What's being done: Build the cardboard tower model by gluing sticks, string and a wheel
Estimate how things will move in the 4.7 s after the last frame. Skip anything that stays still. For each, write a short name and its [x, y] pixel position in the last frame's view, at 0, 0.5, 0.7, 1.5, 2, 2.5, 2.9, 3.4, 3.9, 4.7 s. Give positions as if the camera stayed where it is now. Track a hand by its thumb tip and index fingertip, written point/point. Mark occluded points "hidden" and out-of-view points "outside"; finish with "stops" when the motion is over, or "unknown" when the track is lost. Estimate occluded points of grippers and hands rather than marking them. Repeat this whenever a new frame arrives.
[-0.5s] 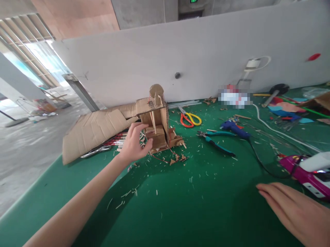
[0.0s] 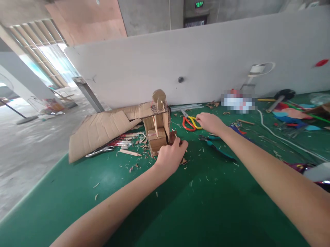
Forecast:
cardboard tower model: [159, 128] [156, 126] [155, 123] [154, 123] [154, 123] [154, 121] [154, 124] [162, 125] stops
blue hot glue gun: [237, 130] [237, 130] [237, 130] [237, 130] [237, 130] [237, 130] [237, 130] [231, 130] [239, 124] [191, 130]
wooden axle stick with small cardboard wheel: [177, 146] [176, 149] [173, 147] [172, 147] [172, 147] [172, 148] [171, 148] [168, 152] stops
left hand: [180, 150]/[182, 145] [171, 156]/[173, 152] [169, 156]/[169, 152] [167, 153]/[166, 151] [167, 152]/[166, 150] [167, 152]/[167, 150] [161, 152]/[166, 147] [154, 149]/[165, 150] [152, 143]/[157, 141] [161, 135]/[156, 125]
right hand: [198, 121]/[196, 123] [181, 132]/[178, 131] [175, 133]/[173, 135] [174, 155]/[173, 156] [174, 153]/[173, 154] [174, 154]/[173, 155] [192, 142]/[187, 134] [233, 134]/[236, 129] [242, 129]/[250, 126] [186, 137]/[186, 138]

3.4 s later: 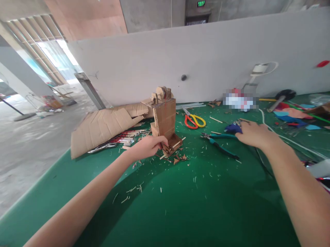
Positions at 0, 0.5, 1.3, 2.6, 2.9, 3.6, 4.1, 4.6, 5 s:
blue hot glue gun: [234, 128] [242, 122] [195, 126] [189, 131] [205, 125] [211, 137] [205, 139] stops
thin red string: hidden hidden hidden hidden hidden hidden [152, 133] [147, 123] [142, 122]
left hand: [158, 145]/[168, 146] [156, 138]/[161, 137] [164, 132]/[159, 121] [163, 139]/[161, 123] [161, 136]/[162, 123] [164, 134]/[155, 135] [153, 138]/[153, 137] [144, 126]/[141, 128] [134, 126]/[133, 127]
right hand: [235, 132]/[238, 127] [244, 127]/[252, 124] [189, 134]/[189, 135] [184, 140]/[183, 141] [196, 135]/[196, 138] [202, 146]/[198, 146] [198, 147]/[195, 148] stops

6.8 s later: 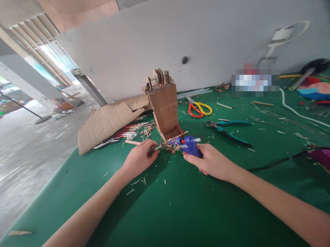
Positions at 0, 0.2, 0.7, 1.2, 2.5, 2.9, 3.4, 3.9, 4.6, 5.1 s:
left hand: [157, 151]/[157, 147] [157, 150]/[158, 148] [158, 148]/[158, 148] [158, 147]/[159, 147] [159, 147]/[160, 148] [159, 147]/[160, 149] stops

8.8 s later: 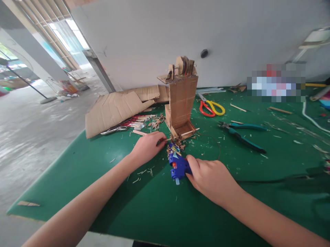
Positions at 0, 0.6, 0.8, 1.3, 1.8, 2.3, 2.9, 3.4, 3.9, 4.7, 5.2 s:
right hand: [192, 169]/[189, 163] [192, 170]/[191, 168] [193, 171]/[192, 169] [192, 171]/[192, 170] [192, 170]/[191, 167] [191, 170]/[192, 168] [191, 169]/[192, 168] [191, 169]/[188, 160] [190, 170]/[187, 159] [190, 170]/[189, 164] [191, 170]/[188, 163]

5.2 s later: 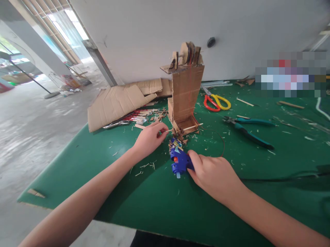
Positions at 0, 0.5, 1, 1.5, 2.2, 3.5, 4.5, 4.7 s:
blue hot glue gun: [179, 160] [180, 163] [223, 119] [218, 127] [233, 130] stops
wooden axle stick with small cardboard wheel: [180, 129] [181, 129] [182, 129] [182, 129] [176, 130] [176, 131] [177, 135] [177, 135]
left hand: [165, 132]/[167, 133] [163, 133]/[167, 130] [149, 118]/[152, 112] [163, 130]/[166, 127] [168, 131]/[171, 132] [166, 132]/[170, 131] [182, 105]/[181, 97] [182, 105]/[181, 97]
right hand: [194, 165]/[191, 157] [193, 165]/[188, 152] [226, 131]/[234, 112] [227, 132]/[225, 118] [194, 130]/[192, 132] [194, 130]/[189, 132] stops

